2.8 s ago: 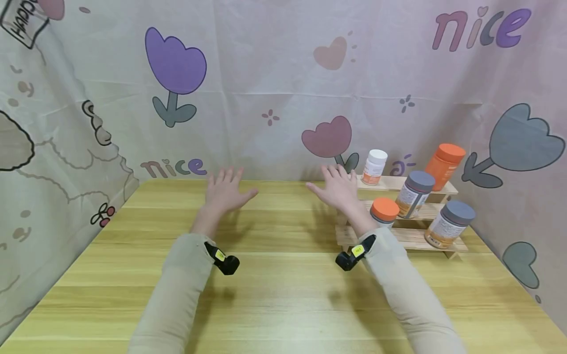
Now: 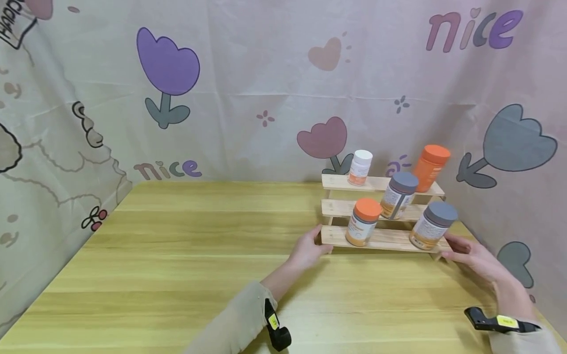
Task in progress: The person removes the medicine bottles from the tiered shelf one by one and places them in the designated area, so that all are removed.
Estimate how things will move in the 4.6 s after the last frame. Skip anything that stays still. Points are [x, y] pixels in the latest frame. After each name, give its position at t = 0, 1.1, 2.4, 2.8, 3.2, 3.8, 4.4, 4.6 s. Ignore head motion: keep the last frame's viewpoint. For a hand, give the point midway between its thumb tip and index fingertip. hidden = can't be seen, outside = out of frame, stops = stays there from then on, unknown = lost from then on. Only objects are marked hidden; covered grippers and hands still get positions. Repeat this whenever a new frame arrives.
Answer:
three-tier wooden shelf: [386, 212] [320, 211] [253, 210] stops
orange medicine bottle: [430, 168] [361, 166] [293, 164] stops
small white medicine bottle: [360, 168] [295, 166] [229, 166] stops
grey-lidded medicine bottle: [399, 195] [329, 193] [259, 192] stops
grey-lidded medicine bottle: [433, 225] [360, 222] [290, 220] stops
orange-lidded grey medicine bottle: [362, 222] [293, 220] [220, 221] stops
left hand: [322, 236] [256, 235] [188, 235] stops
right hand: [441, 244] [376, 243] unknown

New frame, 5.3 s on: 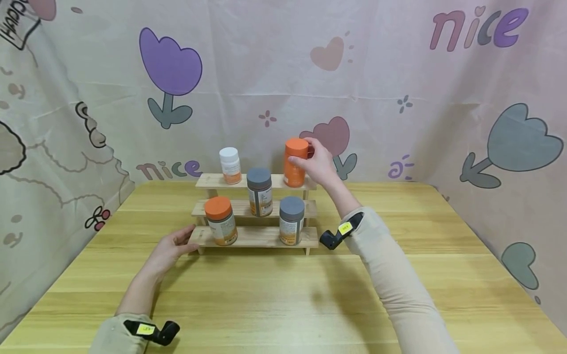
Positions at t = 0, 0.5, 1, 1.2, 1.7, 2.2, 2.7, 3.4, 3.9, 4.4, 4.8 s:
orange medicine bottle: [295, 162] [317, 158] [346, 168] [351, 178] [356, 192] [357, 196] stops
right hand: [291, 148] [315, 144] [344, 156] [349, 166] [355, 182] [358, 187] [358, 188] [365, 175] [349, 157] [310, 142] [275, 134]

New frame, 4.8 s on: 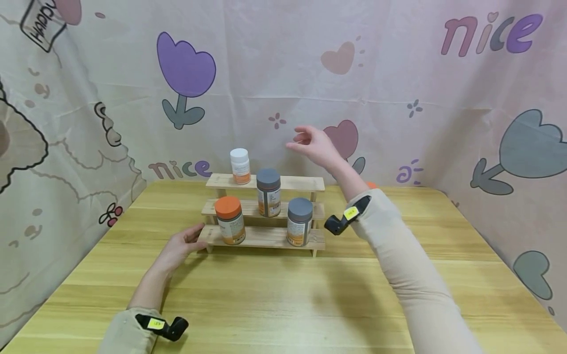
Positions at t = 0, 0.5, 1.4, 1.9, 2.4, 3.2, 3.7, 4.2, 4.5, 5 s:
small white medicine bottle: [240, 166] [240, 166] [240, 166] [239, 166] [240, 165] [273, 153] [305, 155] [342, 163] [364, 166] [401, 176]
right hand: [285, 136] [245, 140] [230, 152] [231, 157] [232, 157] [266, 143] [302, 145] [341, 153] [365, 156] [402, 167]

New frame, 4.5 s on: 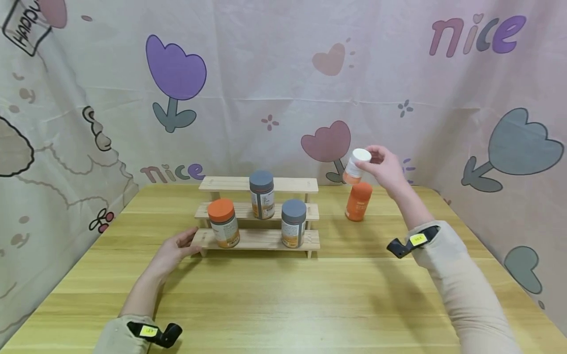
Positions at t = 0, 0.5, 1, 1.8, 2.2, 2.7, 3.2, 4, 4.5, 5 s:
small white medicine bottle: [356, 166] [393, 176] [404, 196] [396, 209] stops
right hand: [357, 157] [393, 167] [406, 188] [397, 200] [398, 200] [404, 196] [399, 184] [352, 166] [317, 163] [288, 167]

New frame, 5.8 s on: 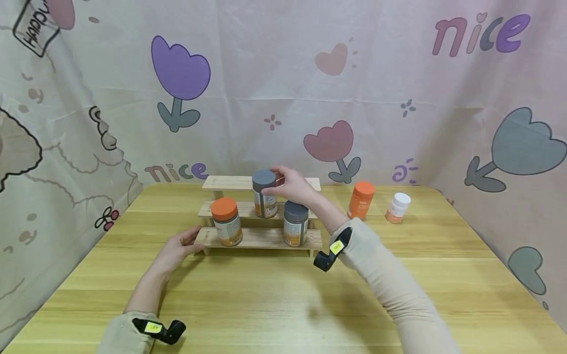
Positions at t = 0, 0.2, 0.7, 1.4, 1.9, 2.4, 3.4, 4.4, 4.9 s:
grey-lidded medicine bottle: [265, 194] [265, 194] [266, 194] [275, 185] [294, 175] [316, 175] [366, 196] [370, 222] [370, 223]
right hand: [259, 180] [257, 180] [257, 182] [269, 171] [288, 162] [313, 161] [368, 185] [371, 212] [371, 213]

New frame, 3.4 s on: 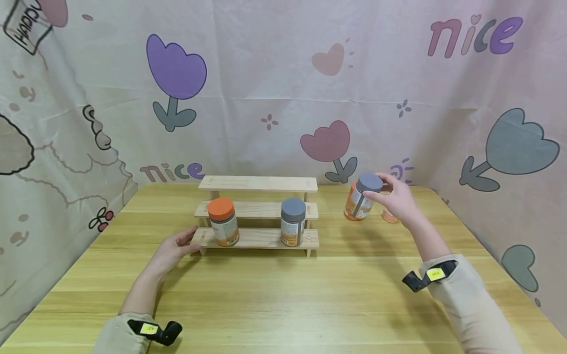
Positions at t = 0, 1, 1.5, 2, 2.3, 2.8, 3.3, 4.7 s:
grey-lidded medicine bottle: [363, 196] [367, 222] stops
grey-lidded medicine bottle: [292, 222] [292, 222] [292, 222] [292, 222] [292, 222] [292, 222] [292, 222] [315, 217]
right hand: [365, 184] [368, 212] [368, 212] [377, 203] [377, 190] [341, 190] [300, 201] [314, 204]

